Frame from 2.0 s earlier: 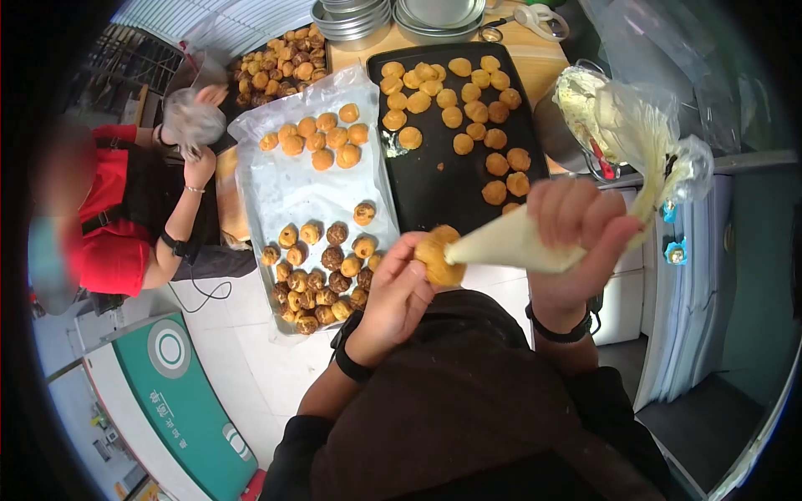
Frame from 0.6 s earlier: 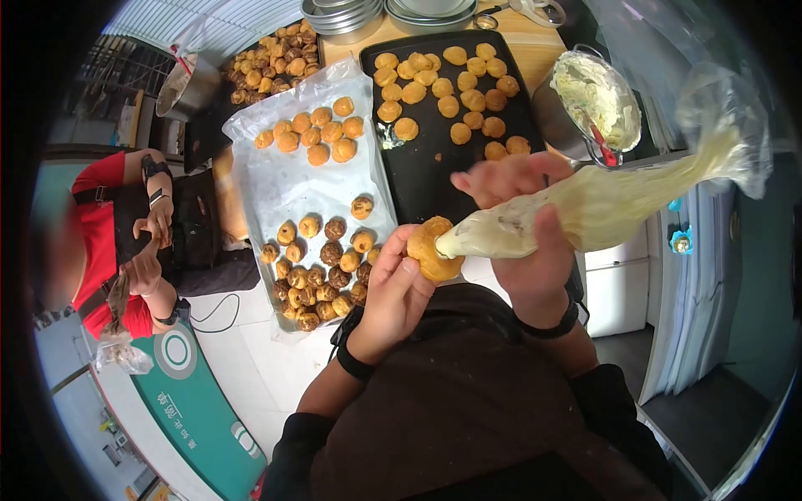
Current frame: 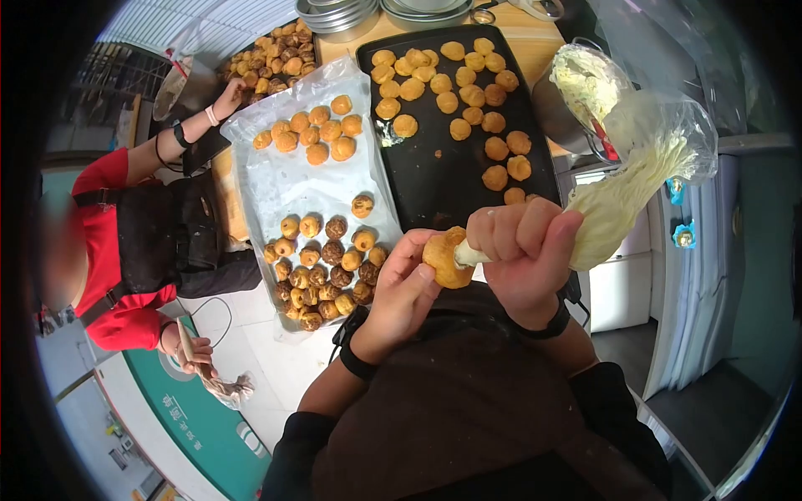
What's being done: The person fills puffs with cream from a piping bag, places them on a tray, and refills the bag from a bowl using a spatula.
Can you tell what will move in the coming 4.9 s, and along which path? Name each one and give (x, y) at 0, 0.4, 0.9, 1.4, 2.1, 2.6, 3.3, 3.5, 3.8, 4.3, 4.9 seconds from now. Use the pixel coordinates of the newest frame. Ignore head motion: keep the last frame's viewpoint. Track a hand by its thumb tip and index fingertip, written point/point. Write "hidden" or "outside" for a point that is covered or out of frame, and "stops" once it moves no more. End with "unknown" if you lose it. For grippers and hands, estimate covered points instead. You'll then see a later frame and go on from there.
clear piping bag of pale cream: (583, 225) (607, 232) (587, 268) (502, 205) (595, 254) (582, 290) (504, 217) (473, 218) (489, 219) (425, 300) (468, 279)
golden puff: (447, 257) (421, 229) (308, 175) (288, 167) stops
golden puff: (495, 178) (495, 178) (495, 178) (495, 178) (495, 178) (472, 198) (372, 247) (352, 254) (341, 267) (371, 271) (406, 276)
left hand: (428, 266)/(441, 234) (394, 217)/(413, 206) (312, 165)/(297, 172) (441, 210)/(443, 179) (494, 192)/(491, 169) (483, 200)/(475, 186) (345, 275)/(358, 218) (323, 283)/(342, 226) (302, 292)/(340, 232) (365, 305)/(359, 279) (406, 320)/(387, 265)
right hand: (581, 218)/(530, 254) (619, 227)/(571, 236) (571, 257)/(545, 275) (442, 235)/(449, 226) (617, 240)/(604, 244) (614, 271)/(602, 262) (532, 189)/(516, 184) (506, 195)/(489, 182) (535, 180)/(509, 182) (408, 365)/(435, 362) (434, 370)/(438, 358)

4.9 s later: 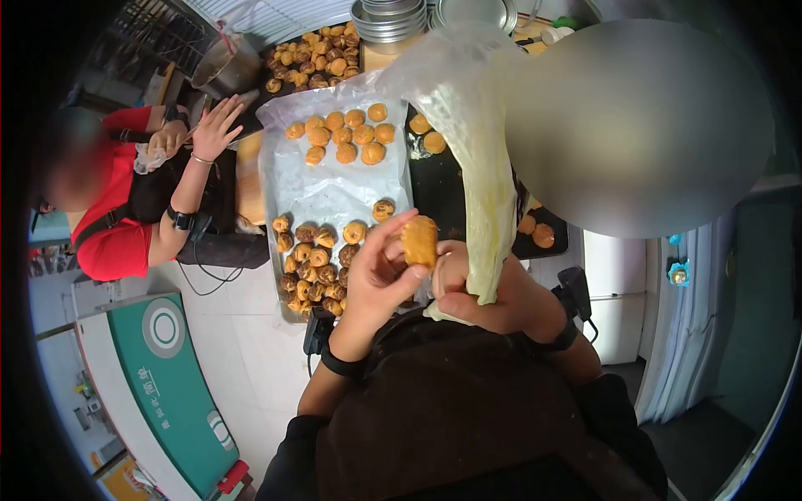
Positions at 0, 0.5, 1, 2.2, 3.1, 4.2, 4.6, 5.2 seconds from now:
clear piping bag of pale cream: (486, 213) (598, 242) (608, 225) (612, 217) (537, 217) (570, 183) (568, 161) (594, 172)
golden puff: (420, 240) (427, 261) (449, 264) (467, 259) (450, 243) (458, 238) (467, 235) (465, 245)
left hand: (418, 265)/(407, 213) (404, 268)/(435, 225) (427, 266)/(454, 229) (441, 250)/(471, 227) (443, 255)/(444, 214) (446, 244)/(448, 200) (454, 247)/(450, 191) (441, 260)/(454, 198)
right hand: (444, 305)/(449, 295) (635, 226)/(594, 247) (602, 212)/(569, 248) (598, 195)/(559, 242) (547, 174)/(526, 201) (575, 167)/(538, 199) (629, 174)/(574, 210) (658, 201)/(583, 234)

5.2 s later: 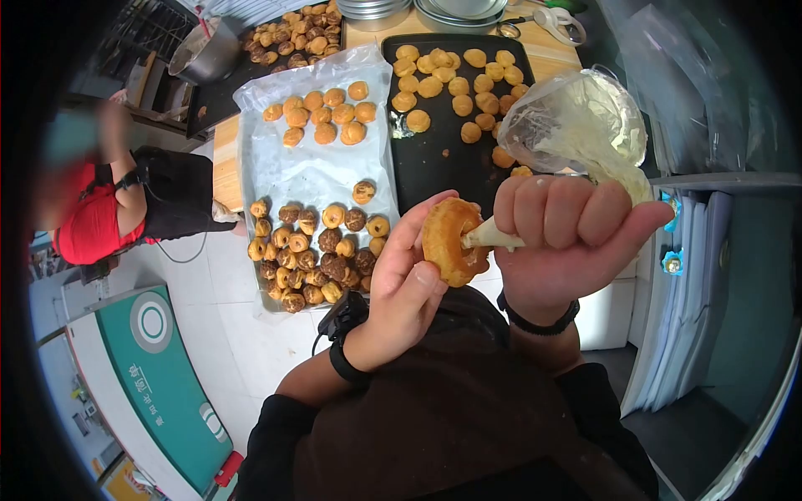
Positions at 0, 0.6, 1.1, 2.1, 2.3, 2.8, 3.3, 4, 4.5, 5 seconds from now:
clear piping bag of pale cream: (601, 175) (605, 182) (568, 218) (550, 261) (510, 215) (496, 215) (501, 240) (488, 167) (486, 178) (455, 211)
golden puff: (454, 242) (432, 214) (394, 221) (410, 224) (418, 225) (414, 236) (389, 253) (425, 262) (381, 237) (271, 321)
left hand: (429, 267)/(443, 193) (404, 235)/(415, 174) (366, 245)/(383, 185) (412, 255)/(386, 186) (424, 248)/(399, 190) (418, 263)/(388, 197) (397, 300)/(363, 199) (381, 298)/(431, 218) (359, 271)/(400, 200) (250, 374)/(296, 274)
right hand: (669, 213)/(586, 243) (639, 186)/(549, 217) (567, 210)/(490, 183) (441, 219)/(464, 210) (545, 184)/(474, 222) (566, 165)/(500, 209) (510, 205)/(459, 217) (403, 247)/(394, 218) (512, 137)/(482, 162) (479, 179)/(457, 178)

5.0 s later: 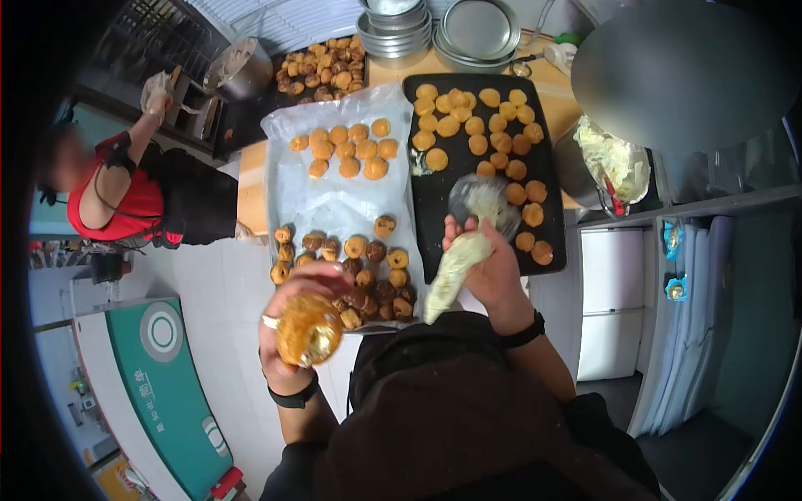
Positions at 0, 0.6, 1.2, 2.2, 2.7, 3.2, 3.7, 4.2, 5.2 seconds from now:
clear piping bag of pale cream: (470, 244) (543, 221) (497, 212) (583, 250) (594, 292) (591, 278) (590, 259) (409, 252) (395, 297)
golden puff: (309, 329) (357, 303) (355, 278) (402, 278) (411, 271) (356, 217) (348, 189) stops
left hand: (288, 373)/(332, 291) (335, 337)/(375, 271) (329, 308)/(359, 244) (389, 305)/(401, 246) (385, 292)/(416, 242) (368, 221)/(356, 209) (372, 196)/(358, 187) (366, 274)/(399, 244) (327, 311)/(344, 302)
right hand: (491, 216)/(472, 215) (578, 175)/(559, 212) (538, 191)/(524, 191) (568, 223)/(542, 272) (607, 284)/(543, 294) (619, 275)/(577, 290) (585, 252)/(562, 262) (452, 219)/(440, 197) (489, 293)/(456, 282)

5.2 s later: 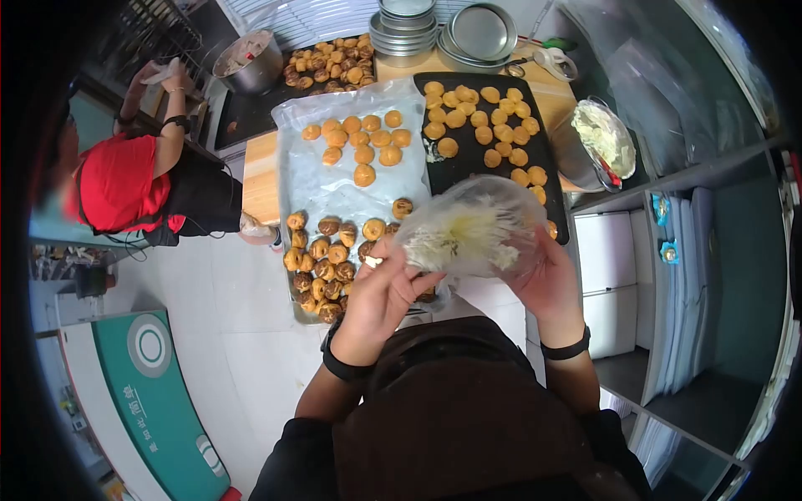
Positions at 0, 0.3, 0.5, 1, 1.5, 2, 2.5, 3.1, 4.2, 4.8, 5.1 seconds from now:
clear piping bag of pale cream: (466, 233) (487, 260) (510, 255) (550, 192) (542, 191) (553, 167) (563, 164) (489, 163) (469, 184) (506, 158) (525, 136)
red spatula: (608, 169) (608, 169) (608, 169) (608, 169) (608, 169) (608, 169) (608, 169) (604, 156) (621, 172) (621, 161) (591, 143)
left hand: (403, 248)/(419, 239) (416, 255)/(447, 241) (460, 232)/(471, 245) (519, 170)/(523, 173) (488, 162)/(512, 156) (495, 144)/(533, 143) (556, 195)/(526, 137) (463, 142)/(493, 139) (445, 166)/(465, 153) (479, 138)/(507, 128) (497, 115)/(523, 103)
right hand: (542, 228)/(513, 222) (549, 230)/(531, 228) (556, 210)/(547, 220) (578, 178)/(555, 174) (567, 179)/(547, 177) (584, 152)/(558, 140) (597, 172)/(574, 153) (610, 163)/(609, 169) (637, 172)/(634, 184) (643, 189)/(633, 194) (629, 195)/(619, 189)

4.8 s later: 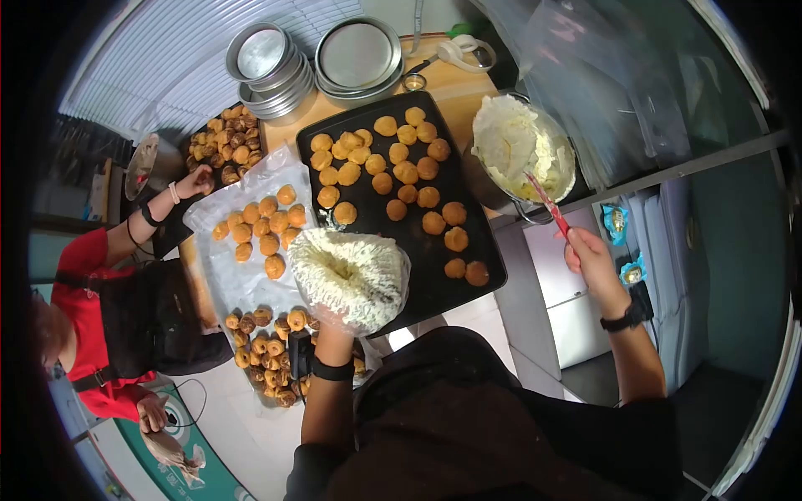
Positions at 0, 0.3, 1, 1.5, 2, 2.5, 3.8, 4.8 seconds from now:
clear piping bag of pale cream: (347, 276) (353, 253) (329, 265) (299, 257) (283, 264) (278, 292) (273, 315) (254, 301)
red spatula: (539, 190) (466, 208) (394, 241) (412, 246) (405, 198) (386, 264) (356, 305) (325, 255)
left hand: (309, 265)/(343, 232) (309, 242)/(345, 202) (282, 243)/(311, 196) (274, 239)/(305, 192) (247, 268)/(267, 222) (243, 296)/(249, 249) (274, 302)/(260, 265) (217, 291)/(228, 249)
right hand: (569, 232)/(557, 240) (522, 289)/(508, 278) (468, 319)/(458, 278) (512, 315)/(494, 296) (487, 298)/(470, 264) (476, 334)/(451, 303) (455, 347)/(423, 315) (487, 275)/(456, 249)

